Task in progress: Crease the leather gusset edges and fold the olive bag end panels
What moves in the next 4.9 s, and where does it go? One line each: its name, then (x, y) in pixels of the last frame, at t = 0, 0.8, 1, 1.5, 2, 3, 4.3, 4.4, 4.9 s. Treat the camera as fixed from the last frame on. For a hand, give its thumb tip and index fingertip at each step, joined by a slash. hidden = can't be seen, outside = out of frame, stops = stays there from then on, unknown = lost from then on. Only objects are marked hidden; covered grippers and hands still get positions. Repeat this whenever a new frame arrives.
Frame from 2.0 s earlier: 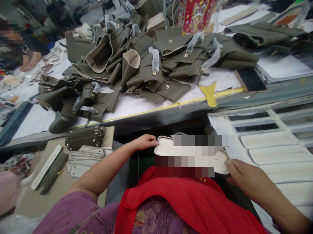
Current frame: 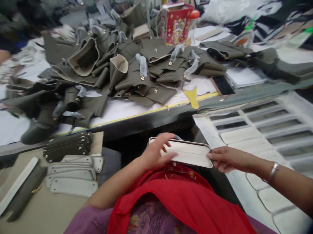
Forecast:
white oblong base panel of olive bag: (182, 153) (177, 151) (176, 153) (180, 155) (182, 155) (177, 153) (176, 150) (178, 149) (176, 151)
left hand: (174, 152)/(171, 137) (153, 142)/(145, 144) (154, 146)/(151, 141) (181, 146)/(188, 148) (182, 149)/(186, 150) (152, 144)/(157, 143) (184, 161)/(182, 160) (184, 159)/(181, 157) (182, 160)/(178, 159)
right hand: (204, 154)/(211, 160) (202, 152)/(211, 158) (205, 153)/(211, 156) (202, 148)/(197, 148) (198, 146)/(200, 147) (159, 142)/(162, 139) (199, 163)/(199, 163) (200, 161)/(204, 158) (196, 161)/(193, 173)

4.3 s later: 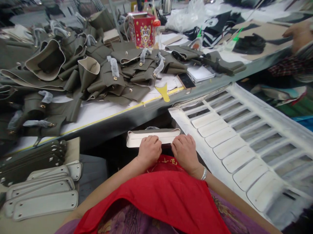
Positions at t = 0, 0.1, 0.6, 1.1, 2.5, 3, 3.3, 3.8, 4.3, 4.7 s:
white oblong base panel of olive bag: (154, 137) (154, 136) (154, 139) (154, 138) (153, 137) (152, 136) (159, 140) (155, 137) (160, 138) (160, 140)
yellow plastic creasing tool: (163, 92) (163, 92) (163, 92) (163, 92) (163, 92) (163, 92) (164, 91) (192, 126) (183, 133) (184, 136)
left hand: (161, 145)/(160, 146) (161, 144)/(159, 143) (159, 145)/(156, 146) (157, 142)/(155, 144) (133, 141)/(132, 143) (139, 146)/(143, 137) (162, 152)/(161, 128) (170, 150)/(171, 130) (180, 116)/(180, 127) (179, 124)/(177, 129)
right hand: (173, 144)/(173, 145) (173, 142)/(176, 139) (171, 144)/(170, 154) (161, 144)/(158, 148) (136, 142)/(131, 149) (144, 120)/(145, 130) (161, 93)/(165, 90) (196, 125)/(200, 134) (183, 126)/(185, 132) (182, 128)/(185, 130)

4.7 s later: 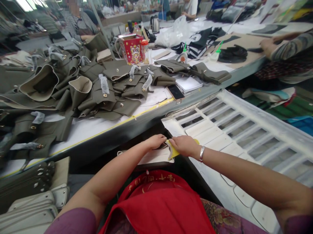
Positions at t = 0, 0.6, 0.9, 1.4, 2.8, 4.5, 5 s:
white oblong base panel of olive bag: (149, 156) (148, 158) (147, 157) (145, 155) (140, 156) (139, 155) (137, 156)
yellow plastic creasing tool: (176, 149) (176, 151) (173, 150) (177, 132) (174, 159) hidden (176, 136)
left hand: (166, 138)/(166, 142) (165, 144)/(161, 151) (159, 145)/(158, 151) (160, 166)/(155, 143) (163, 160)/(166, 140) (164, 165)/(164, 148) (164, 166)/(163, 147)
right hand: (170, 142)/(174, 143) (166, 143)/(171, 144) (159, 143)/(165, 143) (165, 129)/(173, 128) (171, 151)/(175, 155) unknown

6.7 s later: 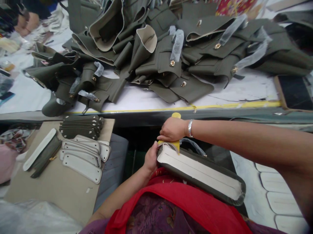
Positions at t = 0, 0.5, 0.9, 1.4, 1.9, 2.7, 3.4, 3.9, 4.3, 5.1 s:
yellow plastic creasing tool: (173, 138) (174, 140) (174, 141) (176, 144) (177, 147) (182, 154) (186, 160) (191, 159) (202, 166) (163, 195)
right hand: (158, 138)/(165, 136) (158, 140)/(166, 138) (159, 141)/(167, 137) (160, 140)/(170, 139) (162, 140)/(171, 140) (169, 143)/(177, 144) (173, 144)/(183, 149) (179, 145)/(186, 149) (189, 150)/(197, 154) (159, 188)/(159, 186)

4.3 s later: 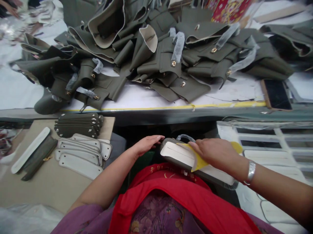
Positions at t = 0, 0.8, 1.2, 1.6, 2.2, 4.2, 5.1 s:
white oblong base panel of olive bag: (196, 163) (198, 167) (198, 163) (199, 164) (204, 161) (200, 168) (198, 164)
yellow plastic creasing tool: (203, 159) (168, 187) (156, 171) (158, 169) hidden (264, 200) (159, 125)
left hand: (163, 137)/(167, 138) (165, 150)/(170, 140) (157, 133)/(172, 140) (162, 134)/(172, 138) (166, 133)/(172, 137) (168, 150)/(169, 142) (164, 148)/(165, 143)
right hand: (191, 145)/(198, 148) (165, 181)/(164, 179) (156, 167)/(154, 172) (158, 164)/(155, 175) unknown

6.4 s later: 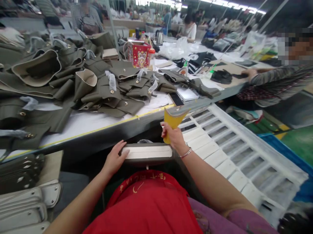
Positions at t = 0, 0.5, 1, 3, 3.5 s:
white oblong base panel of olive bag: (147, 152) (150, 153) (148, 153) (141, 153) (141, 155)
left hand: (128, 152)/(127, 144) (137, 162)/(135, 144) (129, 164)/(128, 145) (125, 161)/(129, 142) (51, 230)/(14, 228)

